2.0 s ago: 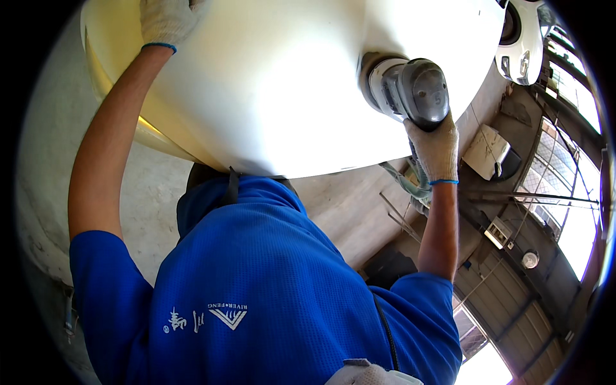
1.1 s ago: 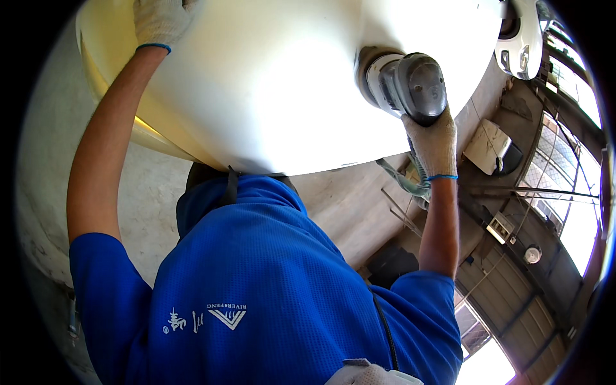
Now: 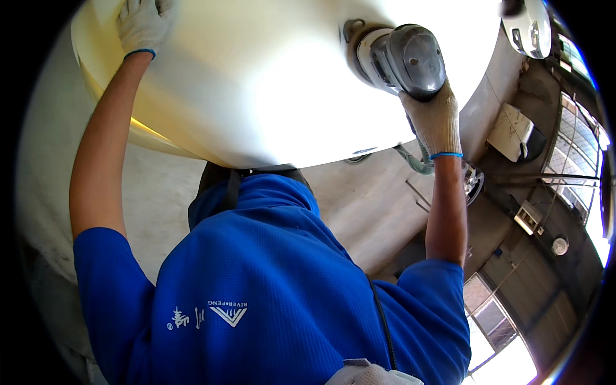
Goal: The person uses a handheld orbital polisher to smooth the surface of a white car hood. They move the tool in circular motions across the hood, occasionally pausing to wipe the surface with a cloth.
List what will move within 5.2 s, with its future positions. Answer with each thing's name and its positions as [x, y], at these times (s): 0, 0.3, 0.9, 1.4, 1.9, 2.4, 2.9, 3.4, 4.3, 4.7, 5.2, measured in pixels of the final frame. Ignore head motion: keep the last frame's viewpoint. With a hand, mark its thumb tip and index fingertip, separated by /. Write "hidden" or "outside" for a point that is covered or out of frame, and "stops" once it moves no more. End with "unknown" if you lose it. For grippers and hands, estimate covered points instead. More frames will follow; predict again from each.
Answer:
gray orbital polisher: [398, 60] [395, 59] [394, 64] [388, 61] [386, 68] [383, 74] [335, 11] [398, 92] [443, 64] [430, 63] [380, 33]
left hand: outside outside outside outside outside outside outside outside [316, 38]/outside [292, 46]/[316, 2] [203, 69]/[206, 34]
right hand: [406, 91]/[423, 70] [402, 92]/[421, 66] [407, 93]/[418, 67] [395, 92]/[411, 69] [366, 45]/[370, 30] [396, 105]/[408, 85] [369, 30]/[376, 11] [405, 121]/[415, 101] [442, 82]/[448, 76] [435, 85]/[440, 73] [394, 68]/[402, 41]

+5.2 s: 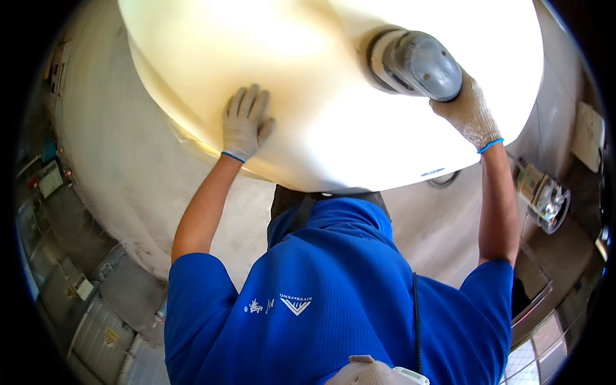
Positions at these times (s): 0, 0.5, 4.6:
gray orbital polisher: [414, 64] [428, 39] outside
left hand: [273, 118]/[268, 90] [295, 122]/[298, 98] unknown
right hand: [434, 97]/[437, 66] [442, 75]/[447, 80] outside

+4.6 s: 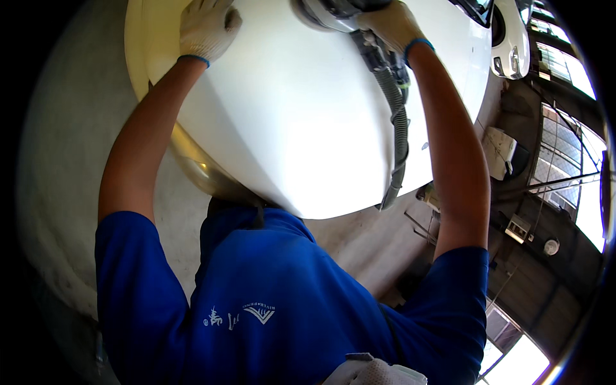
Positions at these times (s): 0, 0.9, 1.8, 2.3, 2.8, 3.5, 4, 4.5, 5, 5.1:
gray orbital polisher: [337, 12] [452, 28] [441, 28] [428, 24] [439, 24] [435, 33] [460, 85] [450, 60] [424, 26] [429, 27]
right hand: [354, 26]/[362, 27] [450, 42]/[449, 47] [441, 34]/[442, 39] [434, 25]/[437, 31] [440, 39]/[441, 46] [440, 56]/[441, 62] [457, 102]/[457, 103] [451, 79]/[451, 83] [434, 40]/[436, 45] [433, 42]/[435, 48]

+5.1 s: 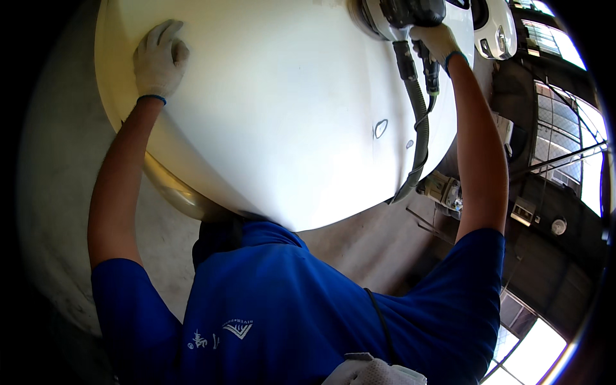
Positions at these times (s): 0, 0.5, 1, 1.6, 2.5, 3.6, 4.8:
gray orbital polisher: [402, 14] [423, 98] [419, 142] [412, 58] [429, 3] [435, 103] [338, 94]
left hand: [177, 43]/[178, 21] [176, 43]/[177, 21] [180, 29]/[181, 7] [180, 36]/[179, 15] [191, 69]/[194, 47] [192, 62]/[192, 41] [197, 57]/[191, 40]
right hand: [408, 31]/[412, 38] [426, 124]/[426, 128] [416, 167]/[416, 167] [422, 87]/[422, 91] [435, 17]/[437, 19] [433, 125]/[433, 124] [358, 108]/[367, 102]

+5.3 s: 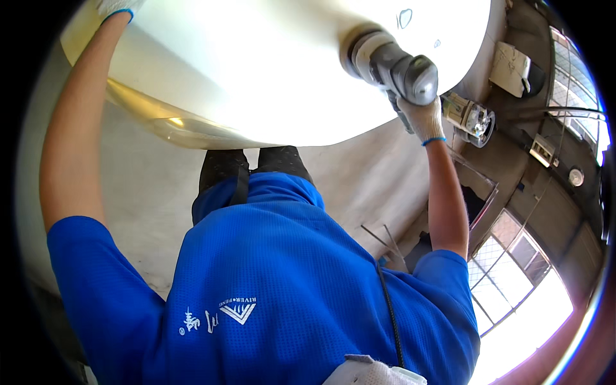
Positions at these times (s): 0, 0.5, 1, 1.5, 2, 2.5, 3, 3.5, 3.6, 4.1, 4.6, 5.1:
gray orbital polisher: [393, 67] [387, 134] [364, 124] [346, 120] [291, 98] [321, 92] [271, 230] [234, 265] [239, 257] [178, 202] [137, 169] [128, 142]
right hand: [396, 95]/[406, 83] [381, 155]/[393, 144] [365, 147]/[380, 129] [337, 147]/[362, 109] [294, 130]/[314, 86] [311, 127]/[330, 105] [258, 251]/[269, 241] [221, 276]/[226, 270] [223, 266]/[229, 259] [174, 235]/[199, 212] [118, 203]/[159, 189] [105, 171]/[149, 160]

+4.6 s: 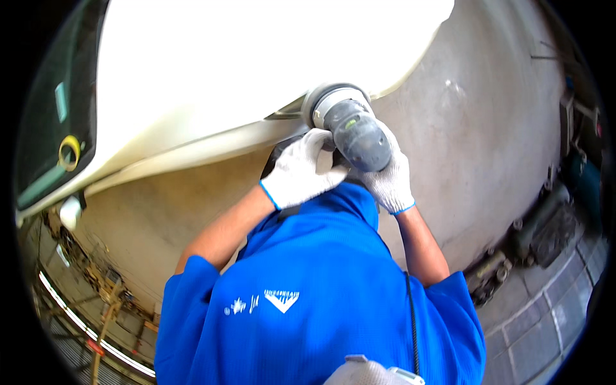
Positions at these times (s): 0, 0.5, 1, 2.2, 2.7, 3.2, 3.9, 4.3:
gray orbital polisher: [348, 125] [325, 116] [336, 117] [334, 108] [331, 109] [333, 102] [323, 111] [333, 111]
left hand: [343, 172]/[333, 138] [328, 163]/[305, 96] [329, 157]/[315, 91] [320, 138]/[314, 79] [287, 109]/[288, 63] [200, 49]/[199, 28] [204, 51]/[205, 29] [204, 52]/[206, 30]
right hand: [356, 161]/[375, 121] [327, 147]/[350, 110] [329, 149]/[354, 113] [330, 143]/[356, 103] [327, 143]/[353, 103] [331, 136]/[356, 103] [323, 141]/[349, 108] [329, 142]/[357, 109]

